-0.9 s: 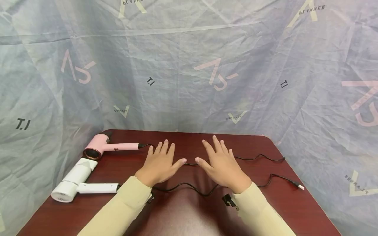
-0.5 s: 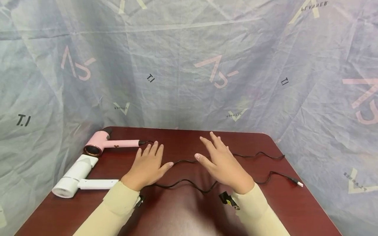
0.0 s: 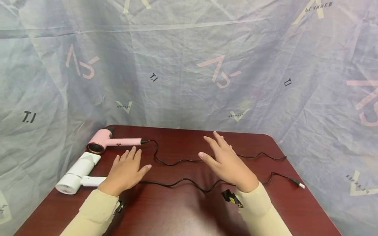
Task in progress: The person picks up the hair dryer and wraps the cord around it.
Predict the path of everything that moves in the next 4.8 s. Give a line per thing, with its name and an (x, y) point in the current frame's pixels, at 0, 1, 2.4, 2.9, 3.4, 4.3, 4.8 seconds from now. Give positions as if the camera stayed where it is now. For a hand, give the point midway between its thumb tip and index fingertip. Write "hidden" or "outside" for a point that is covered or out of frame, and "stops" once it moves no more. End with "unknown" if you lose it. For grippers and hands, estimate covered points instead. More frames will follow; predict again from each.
left hand: (145, 158) (126, 162) (94, 166) (88, 167) (85, 170) (78, 177) (79, 178)
right hand: (202, 146) (204, 152) (205, 153) unknown

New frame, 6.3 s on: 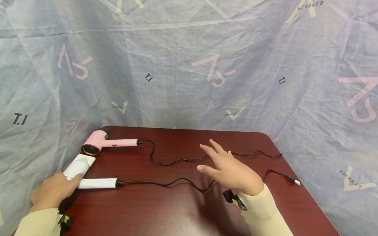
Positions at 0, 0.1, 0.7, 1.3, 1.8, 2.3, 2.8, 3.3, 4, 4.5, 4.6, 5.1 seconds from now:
white hair dryer with black cord: (74, 175) (74, 175) (74, 174) (78, 167) (83, 162) (89, 160) (95, 154) (103, 149) (115, 142) (116, 134) (116, 133) (115, 126)
left hand: (71, 177) (70, 177) (70, 175) (73, 171) (78, 166) (85, 164) (92, 160) (99, 154) (113, 143) (113, 136) (112, 135) (111, 129)

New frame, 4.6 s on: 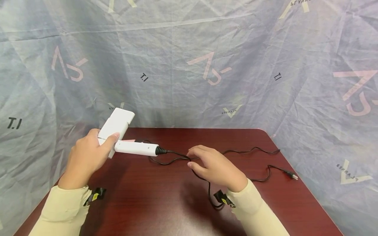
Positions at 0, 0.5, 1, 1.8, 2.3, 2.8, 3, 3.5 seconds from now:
white hair dryer with black cord: (112, 134) (111, 127) (120, 123) (132, 120) (130, 117) (112, 113) stops
left hand: (108, 136) (107, 130) (116, 125) (136, 120) (136, 116) (116, 109) stops
right hand: (188, 160) (198, 149) (211, 138) (224, 130) (220, 131) (211, 136) (208, 138) (188, 159)

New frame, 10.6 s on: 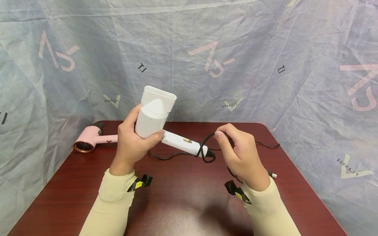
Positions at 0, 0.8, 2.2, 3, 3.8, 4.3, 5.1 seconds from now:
white hair dryer with black cord: (151, 122) (147, 122) (139, 116) (133, 113) (137, 115) (147, 118) (156, 121)
left hand: (156, 119) (151, 118) (144, 110) (139, 108) (141, 108) (151, 114) (161, 119)
right hand: (217, 136) (210, 136) (196, 144) (193, 150) (199, 150) (204, 144) (210, 138)

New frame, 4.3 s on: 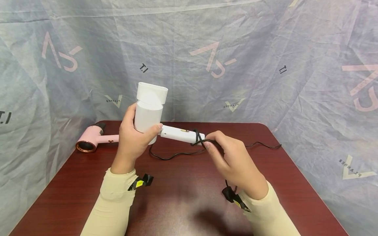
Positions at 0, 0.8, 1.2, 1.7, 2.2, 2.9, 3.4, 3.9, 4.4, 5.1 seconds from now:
white hair dryer with black cord: (149, 118) (158, 121) (160, 122) (153, 120) (150, 118) (149, 116) (147, 115) (144, 114) (135, 111) (131, 109)
left hand: (153, 114) (162, 119) (165, 126) (159, 124) (156, 121) (155, 118) (154, 118) (151, 115) (143, 110) (139, 110)
right hand: (206, 144) (212, 138) (213, 136) (211, 136) (205, 137) (204, 139) (201, 141) (200, 145) (193, 145) (193, 151)

